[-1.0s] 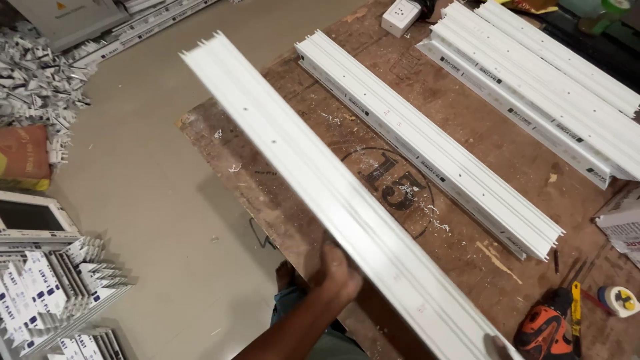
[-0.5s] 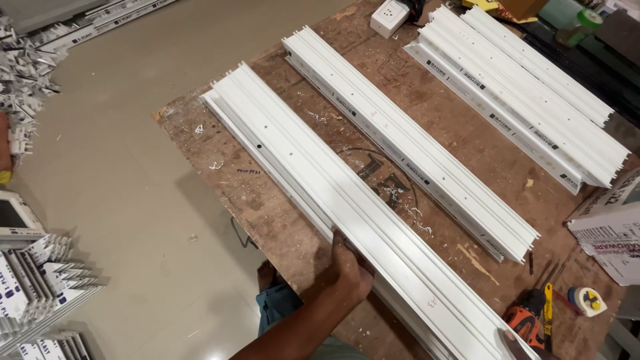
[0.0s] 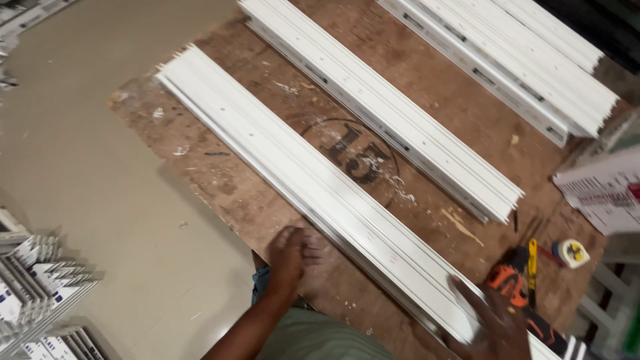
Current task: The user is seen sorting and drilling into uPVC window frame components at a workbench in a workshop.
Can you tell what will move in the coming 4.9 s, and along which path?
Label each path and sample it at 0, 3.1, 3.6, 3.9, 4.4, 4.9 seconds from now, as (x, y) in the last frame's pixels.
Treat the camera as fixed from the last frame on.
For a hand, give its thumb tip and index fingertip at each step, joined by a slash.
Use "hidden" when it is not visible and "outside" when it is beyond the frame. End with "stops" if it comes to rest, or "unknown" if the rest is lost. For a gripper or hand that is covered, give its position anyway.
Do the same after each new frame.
long white uPVC profile stack: (355, 215) (280, 173) (274, 165) (273, 162) (271, 161) (268, 183)
left hand: (303, 228)/(307, 229) (284, 171)/(281, 180) (272, 161)/(250, 155) (271, 162)/(243, 159) (266, 160)/(244, 153) (250, 170)/(239, 154)
right hand: (442, 334)/(455, 278) (376, 279)/(376, 253) (368, 260)/(368, 231) (394, 197)/(398, 180) (413, 184)/(415, 174) (537, 256)/(544, 255)

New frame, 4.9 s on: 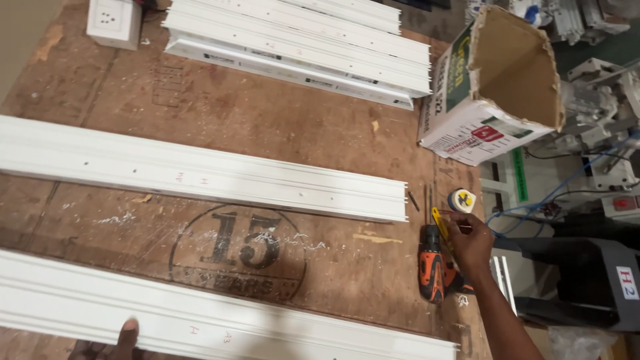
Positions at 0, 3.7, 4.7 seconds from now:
long white uPVC profile stack: (170, 315) (226, 142) (237, 123)
medium white uPVC profile: (200, 175) (236, 95) (250, 83)
orange and black cordless drill: (433, 272) (468, 351) (453, 346)
white and yellow tape measure: (462, 201) (462, 201) (460, 183)
left hand: (134, 325)/(110, 309) (256, 152)/(201, 162) (254, 141)/(200, 145)
right hand: (451, 220)/(455, 215) (454, 351)/(481, 331) (474, 171)/(466, 163)

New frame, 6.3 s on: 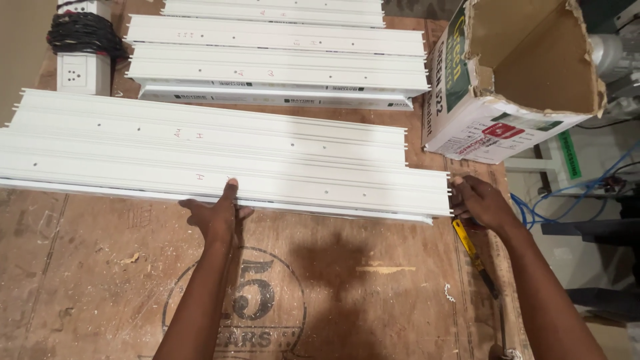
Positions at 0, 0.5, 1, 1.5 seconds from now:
long white uPVC profile stack: (210, 178) (207, 165) (197, 162) (217, 194)
medium white uPVC profile: (215, 132) (205, 120) (199, 119) (219, 147)
white and yellow tape measure: (470, 204) (464, 200) (482, 224) (482, 224)
left hand: (236, 183)/(179, 204) (235, 168)/(182, 193) (235, 166)/(182, 190) (288, 310)/(258, 285)
right hand: (460, 180)/(452, 188) (447, 193)/(452, 191) (437, 271)/(440, 258) outside

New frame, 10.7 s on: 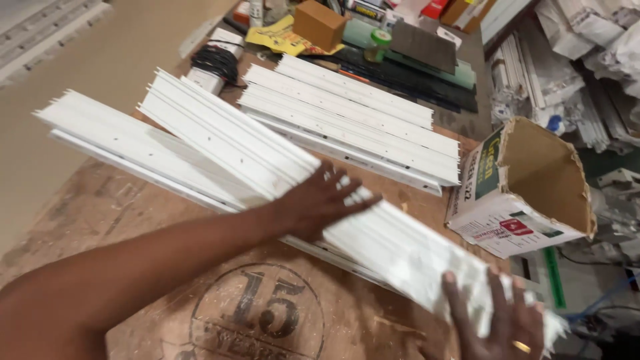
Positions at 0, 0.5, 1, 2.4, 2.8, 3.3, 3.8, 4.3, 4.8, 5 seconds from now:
long white uPVC profile stack: (205, 180) (205, 180) (205, 180) (288, 158) (286, 156) (285, 142) stops
medium white uPVC profile: (335, 205) (180, 357) (124, 270) (124, 270) (124, 270) (124, 270) outside outside outside outside
left hand: (327, 242)/(381, 196) outside/(304, 350) (249, 267)/(221, 207) (253, 173)/(229, 122) (255, 170)/(232, 124) (279, 222)/(271, 175) outside/(251, 358) outside outside outside

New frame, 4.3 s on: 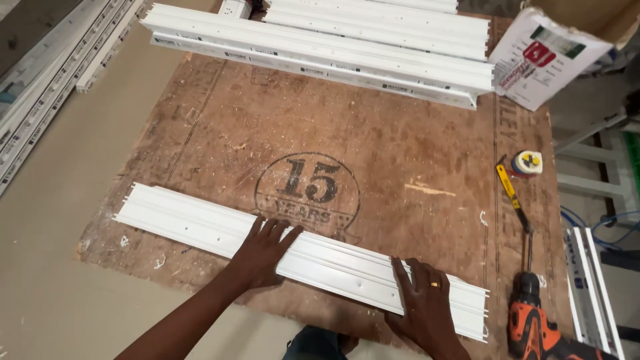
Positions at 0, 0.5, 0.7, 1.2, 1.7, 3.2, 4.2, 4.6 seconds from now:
medium white uPVC profile: (305, 260) (290, 267) (282, 230) (283, 198) (276, 186) (228, 196) stops
medium white uPVC profile: hidden hidden (299, 268) (299, 268) (299, 268) (321, 192) (455, 173) (305, 75)
left hand: (278, 281)/(298, 227) (268, 291)/(300, 234) (270, 262)/(302, 208) (288, 217)/(307, 189) (297, 202)/(301, 190) (276, 189)/(297, 156) (411, 160)/(404, 123) (327, 89)/(335, 100)
right hand: (389, 312)/(394, 254) (396, 328)/(396, 261) (405, 294)/(398, 234) (401, 245)/(398, 215) (387, 242)/(385, 228) (356, 270)/(370, 228) (451, 130)/(455, 142) (345, 147)/(376, 85)

